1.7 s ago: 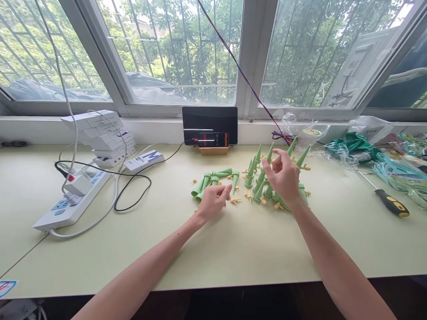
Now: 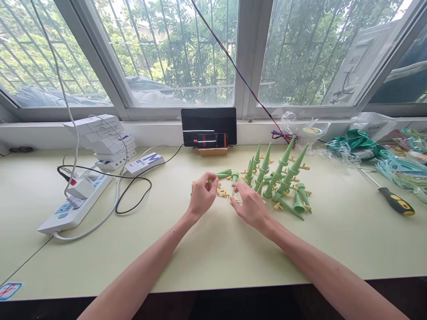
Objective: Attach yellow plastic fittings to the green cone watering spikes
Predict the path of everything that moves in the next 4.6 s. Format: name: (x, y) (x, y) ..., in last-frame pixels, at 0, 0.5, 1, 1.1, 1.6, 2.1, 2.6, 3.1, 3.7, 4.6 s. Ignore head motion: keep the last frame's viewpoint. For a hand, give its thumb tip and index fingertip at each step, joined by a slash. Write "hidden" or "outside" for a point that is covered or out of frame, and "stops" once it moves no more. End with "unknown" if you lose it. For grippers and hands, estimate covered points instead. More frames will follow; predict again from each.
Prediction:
green cone watering spike: (216, 188) (216, 188) (213, 188) (213, 188) (215, 187) (212, 174) (209, 172) (211, 174) (209, 178) (210, 181)
small yellow plastic fitting: (233, 200) (233, 200) (233, 200) (233, 200) (233, 200) (233, 200) hidden hidden hidden (223, 194)
left hand: (220, 179)/(218, 183) (216, 178)/(215, 179) (216, 188)/(216, 181) (215, 189)/(216, 181) (215, 188)/(217, 180) (215, 177)/(212, 167) (212, 172)/(206, 159) (212, 173)/(210, 166) (211, 173)/(210, 171) (213, 175)/(211, 173)
right hand: (233, 197)/(231, 188) (234, 202)/(231, 195) (235, 202)/(231, 199) (235, 202)/(231, 200) (234, 202)/(232, 202) (234, 201)/(231, 200) (229, 200)/(225, 194) (227, 200)/(221, 195) (225, 201)/(225, 198) (225, 194)/(224, 194)

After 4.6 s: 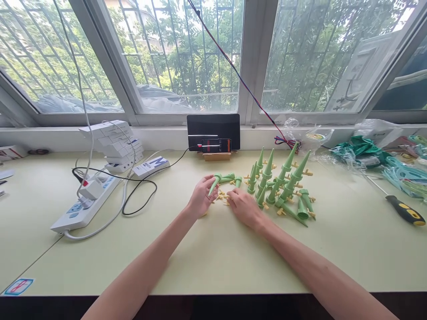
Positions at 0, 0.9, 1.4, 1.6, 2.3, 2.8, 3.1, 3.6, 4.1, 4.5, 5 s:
green cone watering spike: (214, 185) (214, 185) (214, 186) (214, 186) (213, 184) (210, 180) (218, 187) (222, 189) (229, 198) stops
small yellow plastic fitting: (227, 198) (226, 201) (227, 202) (228, 203) (228, 201) (229, 194) (224, 199) (231, 193) (233, 193) stops
left hand: (217, 179)/(215, 177) (218, 179)/(216, 177) (218, 179)/(216, 177) (218, 179)/(216, 178) (217, 178)/(215, 177) (213, 175)/(211, 172) (221, 181)/(218, 175) (224, 183)/(224, 178) (234, 197)/(233, 187) stops
right hand: (229, 198)/(228, 198) (227, 203)/(225, 200) (227, 205)/(225, 201) (228, 206)/(227, 203) (227, 202)/(227, 203) (230, 191)/(231, 194) (227, 200)/(227, 206) (231, 194)/(231, 198) (234, 193)/(233, 200) (236, 194)/(234, 196) (237, 192)/(236, 198)

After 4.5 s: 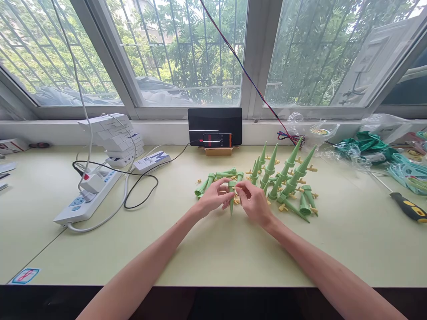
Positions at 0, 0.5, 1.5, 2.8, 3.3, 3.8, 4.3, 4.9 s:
right hand: (237, 189)/(236, 191) (239, 188)/(238, 194) (238, 190)/(238, 197) (236, 189)/(242, 203) stops

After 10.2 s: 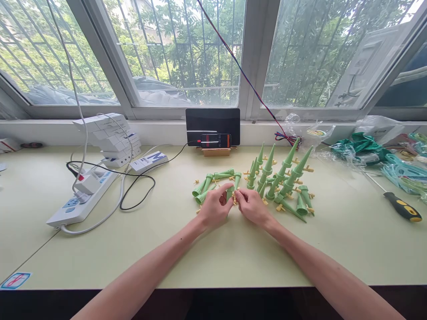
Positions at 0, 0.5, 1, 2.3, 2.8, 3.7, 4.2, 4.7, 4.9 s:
green cone watering spike: (230, 196) (228, 197) (227, 205) (226, 202) (226, 198) stops
left hand: (233, 199)/(235, 188) (233, 197)/(234, 189) (235, 195)/(242, 190) (234, 194)/(239, 189) (231, 191)/(233, 187) (227, 191)/(226, 189) (223, 185)/(223, 187) (235, 194)/(234, 200) (236, 196)/(235, 201)

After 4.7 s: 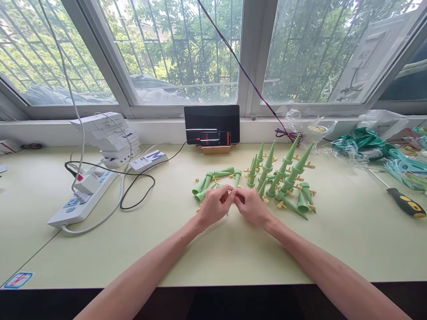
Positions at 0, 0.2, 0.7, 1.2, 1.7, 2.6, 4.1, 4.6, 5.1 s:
left hand: (235, 192)/(234, 198) (236, 194)/(235, 199) (234, 191)/(238, 195) (235, 191)/(244, 197) (234, 191)/(244, 198) (233, 190)/(236, 190) (222, 184)/(226, 184) stops
right hand: (233, 195)/(237, 205) (235, 196)/(239, 205) (233, 194)/(237, 207) (230, 198)/(235, 213) (230, 198)/(235, 214) (231, 196)/(240, 208) (235, 193)/(232, 190) (235, 194)/(232, 193) (234, 196)/(230, 194)

